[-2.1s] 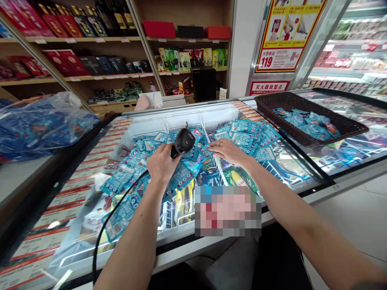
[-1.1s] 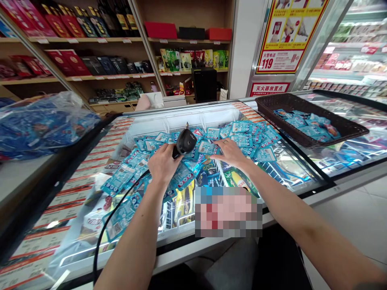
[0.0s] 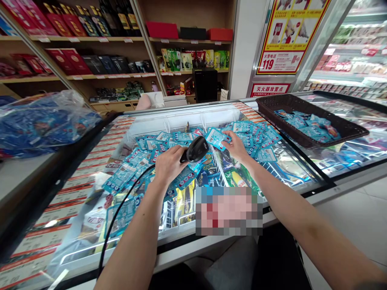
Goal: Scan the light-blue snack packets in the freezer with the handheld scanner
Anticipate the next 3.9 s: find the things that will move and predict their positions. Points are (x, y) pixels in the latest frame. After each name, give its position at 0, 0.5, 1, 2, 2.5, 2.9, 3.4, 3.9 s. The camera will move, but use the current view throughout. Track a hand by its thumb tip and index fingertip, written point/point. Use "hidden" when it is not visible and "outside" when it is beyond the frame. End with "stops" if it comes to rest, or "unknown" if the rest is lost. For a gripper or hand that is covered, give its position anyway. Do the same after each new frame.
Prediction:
black handheld barcode scanner: (195, 151) (195, 151) (186, 142) (180, 141) stops
light-blue snack packet: (218, 139) (218, 140) (226, 137) hidden hidden hidden hidden hidden
left hand: (188, 159)/(187, 150) (188, 159)/(188, 151) (182, 153)/(177, 146) (179, 152)/(173, 144) stops
right hand: (224, 142)/(222, 134) (223, 142)/(222, 133) (225, 139)/(227, 130) (223, 140)/(221, 137) (216, 142)/(211, 140) (207, 152)/(201, 143) (199, 157)/(198, 147) (197, 156)/(199, 149)

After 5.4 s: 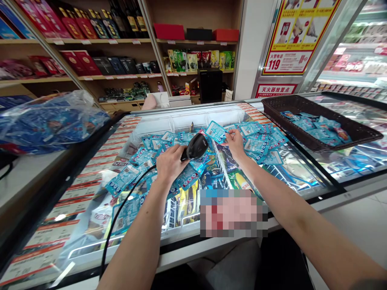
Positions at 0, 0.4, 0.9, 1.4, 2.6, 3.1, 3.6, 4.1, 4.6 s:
black handheld barcode scanner: (195, 148) (193, 147) (182, 139) (183, 139) (184, 140) (184, 140) (190, 143) (194, 147) (194, 147)
light-blue snack packet: (216, 132) (217, 132) (228, 133) (230, 132) (230, 132) (230, 132) hidden hidden hidden
light-blue snack packet: hidden hidden hidden hidden (206, 144) (208, 143) (217, 131) stops
left hand: (188, 157)/(187, 149) (187, 155)/(185, 148) (181, 150)/(175, 144) (181, 150)/(175, 144) (182, 150)/(176, 144) (182, 150)/(177, 144) (186, 153)/(182, 146) (189, 156)/(185, 148) (189, 156)/(186, 149)
right hand: (225, 133)/(229, 133) (227, 133)/(229, 132) (234, 135)/(231, 132) (208, 158)/(201, 152) (212, 147)/(211, 141) (210, 150)/(215, 142) (223, 137)/(225, 131) stops

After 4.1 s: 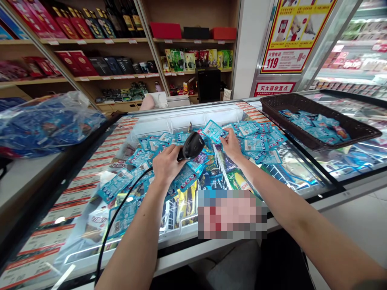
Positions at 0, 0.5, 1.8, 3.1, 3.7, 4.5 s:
black handheld barcode scanner: (191, 147) (192, 147) (185, 134) (176, 148) (186, 158) (186, 160)
light-blue snack packet: hidden hidden hidden (202, 150) (209, 143) (210, 142)
left hand: (187, 157)/(183, 149) (186, 157)/(184, 149) (182, 145)/(177, 140) (172, 159)/(168, 153) (180, 168)/(178, 159) (181, 170)/(179, 161)
right hand: (222, 138)/(223, 131) (221, 138)/(222, 131) (214, 146)/(213, 145) (207, 157)/(207, 143) (219, 147)/(215, 136) (220, 147)/(218, 136)

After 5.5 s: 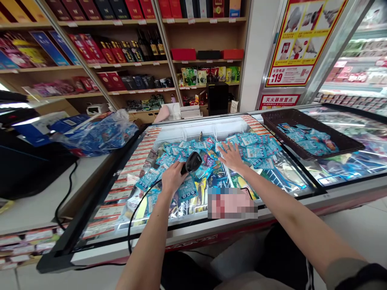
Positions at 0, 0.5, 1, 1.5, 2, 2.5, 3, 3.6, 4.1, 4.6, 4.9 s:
black handheld barcode scanner: (192, 164) (187, 161) (168, 154) (171, 156) (184, 158) (196, 152) (200, 153) (205, 155) (205, 156) (203, 156) (201, 156)
light-blue snack packet: hidden hidden hidden hidden (214, 159) (223, 160) (231, 144) (229, 145) (228, 147) (231, 146) (241, 145)
left hand: (187, 172)/(186, 165) (183, 170)/(181, 162) (167, 164)/(163, 158) (169, 164)/(165, 159) (181, 166)/(178, 159) (193, 160)/(189, 154) (196, 161)/(194, 155) (200, 163)/(198, 158) (200, 164)/(198, 159) (198, 164)/(197, 158) (196, 164)/(194, 158)

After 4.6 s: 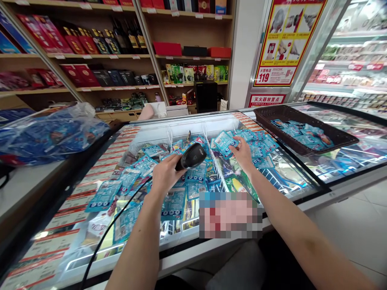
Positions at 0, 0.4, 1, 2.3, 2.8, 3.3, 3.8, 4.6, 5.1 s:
black handheld barcode scanner: (192, 157) (188, 157) (183, 155) (186, 157) (189, 159) (191, 161) (192, 162) (183, 155) (180, 155)
light-blue snack packet: (225, 143) (236, 142) (241, 144) hidden hidden hidden hidden hidden hidden
light-blue snack packet: (196, 172) (196, 172) (196, 172) (222, 146) (220, 147) (220, 148) (219, 148) (240, 143) (239, 142)
left hand: (185, 168)/(183, 160) (182, 168)/(180, 160) (179, 166)/(175, 158) (181, 168)/(177, 160) (184, 169)/(181, 162) (185, 170)/(182, 165) (185, 171)/(183, 166) (179, 166)/(175, 160) (177, 166)/(172, 160)
right hand: (231, 146)/(234, 139) (241, 143)/(244, 137) (219, 155)/(220, 150) (228, 145)/(225, 142) (227, 148)/(224, 139) (227, 149)/(223, 140) (227, 148)/(223, 141) (238, 144)/(239, 139) (218, 158)/(216, 156)

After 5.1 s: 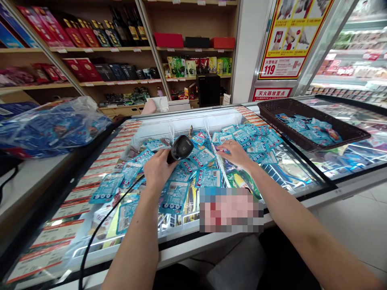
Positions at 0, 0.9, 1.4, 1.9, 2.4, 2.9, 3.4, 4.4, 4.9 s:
black handheld barcode scanner: (180, 149) (182, 150) (182, 150) (183, 150) (186, 152) (191, 153) (193, 153) (191, 153) (183, 149)
light-blue snack packet: (209, 178) (209, 174) (215, 172) (226, 142) (224, 138) (227, 132) (224, 134) (239, 130) (243, 130)
left hand: (177, 160)/(172, 154) (179, 160)/(174, 155) (179, 160)/(174, 154) (180, 160)/(175, 154) (182, 162)/(178, 155) (185, 163)/(183, 156) (188, 163)/(184, 157) (185, 163)/(183, 156) (180, 160)/(175, 153)
right hand: (218, 153)/(217, 150) (212, 174)/(211, 167) (217, 165)/(217, 164) (225, 148)/(228, 136) (229, 141)/(234, 139) (230, 139)/(236, 138) (228, 140)/(234, 140) (241, 134)/(248, 132) (243, 134)/(247, 129)

